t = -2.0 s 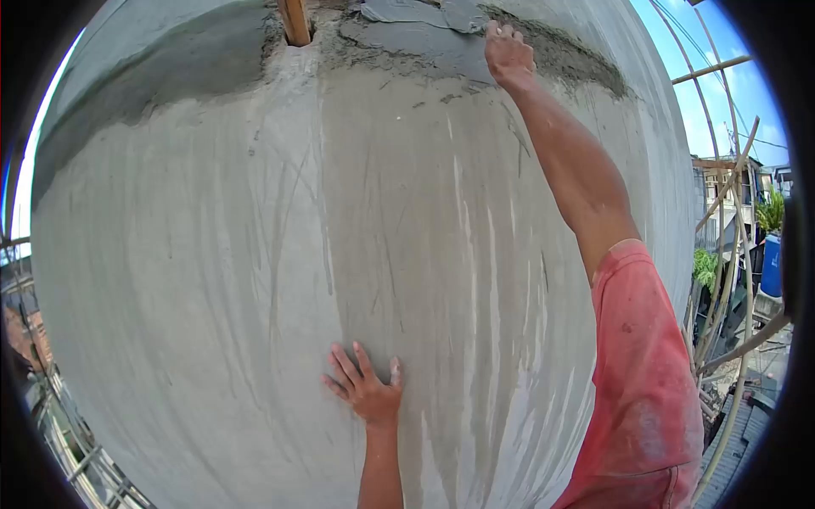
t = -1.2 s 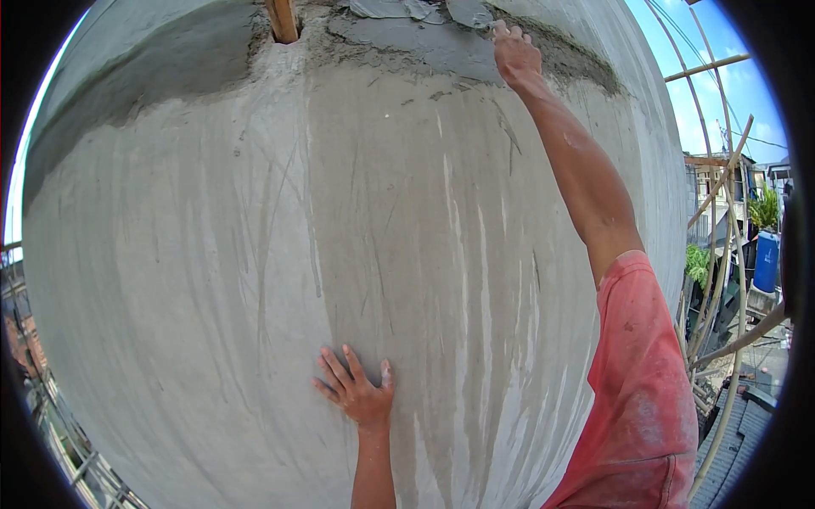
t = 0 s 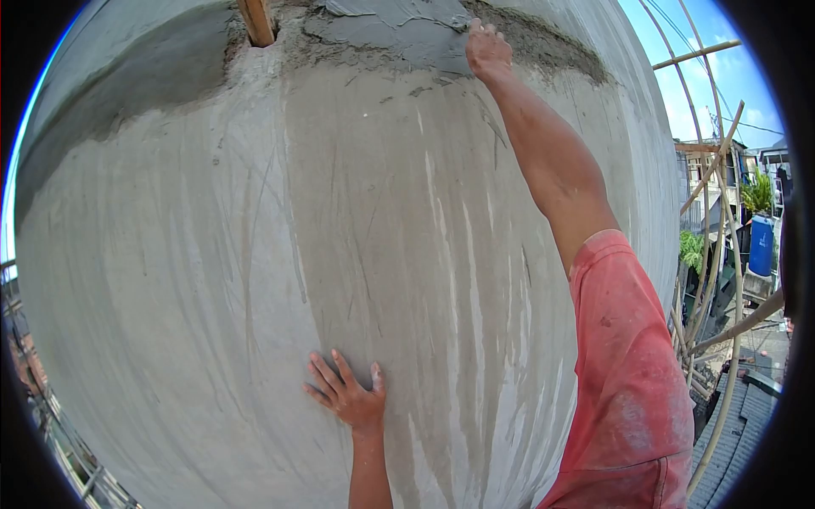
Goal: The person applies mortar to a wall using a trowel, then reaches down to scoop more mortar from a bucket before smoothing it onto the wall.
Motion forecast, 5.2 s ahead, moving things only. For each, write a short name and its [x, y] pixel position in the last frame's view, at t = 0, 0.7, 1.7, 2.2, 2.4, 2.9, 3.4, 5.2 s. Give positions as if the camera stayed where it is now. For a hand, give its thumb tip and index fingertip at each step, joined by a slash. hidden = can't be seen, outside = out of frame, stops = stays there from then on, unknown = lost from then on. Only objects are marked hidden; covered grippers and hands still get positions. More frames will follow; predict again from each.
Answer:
metal trowel with wooden handle: [448, 20] [334, 24] [350, 62] [466, 37] [382, 32] [445, 57] [344, 89] hidden
right hand: [471, 34]/[475, 28] [366, 39]/[369, 33] [404, 93]/[391, 66] [489, 69]/[492, 61] [420, 60]/[419, 47] [472, 94]/[471, 66] [392, 129]/[388, 94] unknown

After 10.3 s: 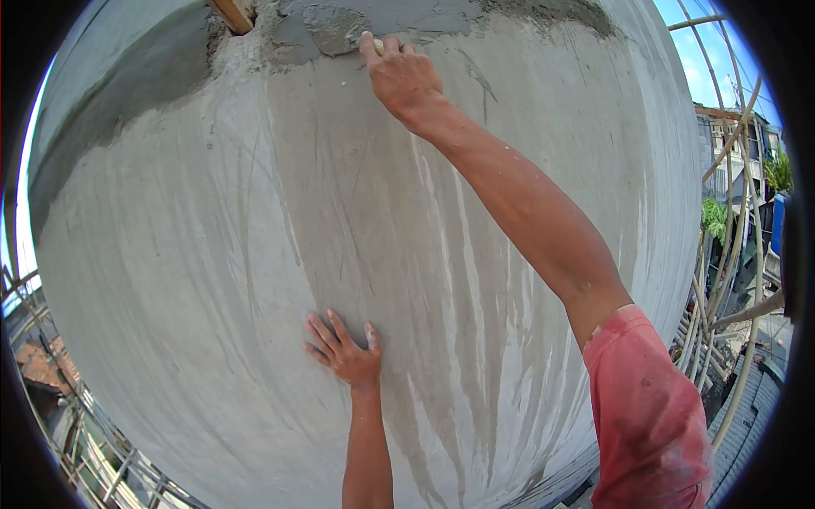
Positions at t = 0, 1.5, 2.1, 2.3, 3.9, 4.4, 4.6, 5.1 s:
metal trowel with wooden handle: [341, 34] [387, 66] [490, 120] [581, 285] hidden hidden hidden [658, 311]
right hand: [384, 65]/[370, 36] [439, 100]/[435, 77] [532, 165]/[533, 140] [612, 310]/[607, 300] unknown

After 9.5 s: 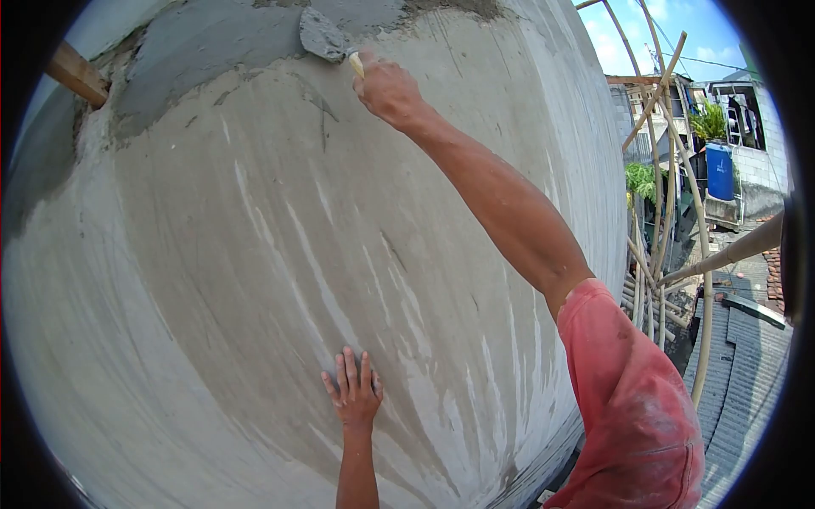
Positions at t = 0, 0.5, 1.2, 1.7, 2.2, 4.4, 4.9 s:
metal trowel with wooden handle: [330, 41] [329, 59] [427, 38] [437, 47] [336, 44] hidden hidden
right hand: [357, 80]/[366, 61] [368, 98]/[369, 69] [447, 69]/[451, 52] [453, 79]/[460, 64] [369, 86]/[378, 59] unknown

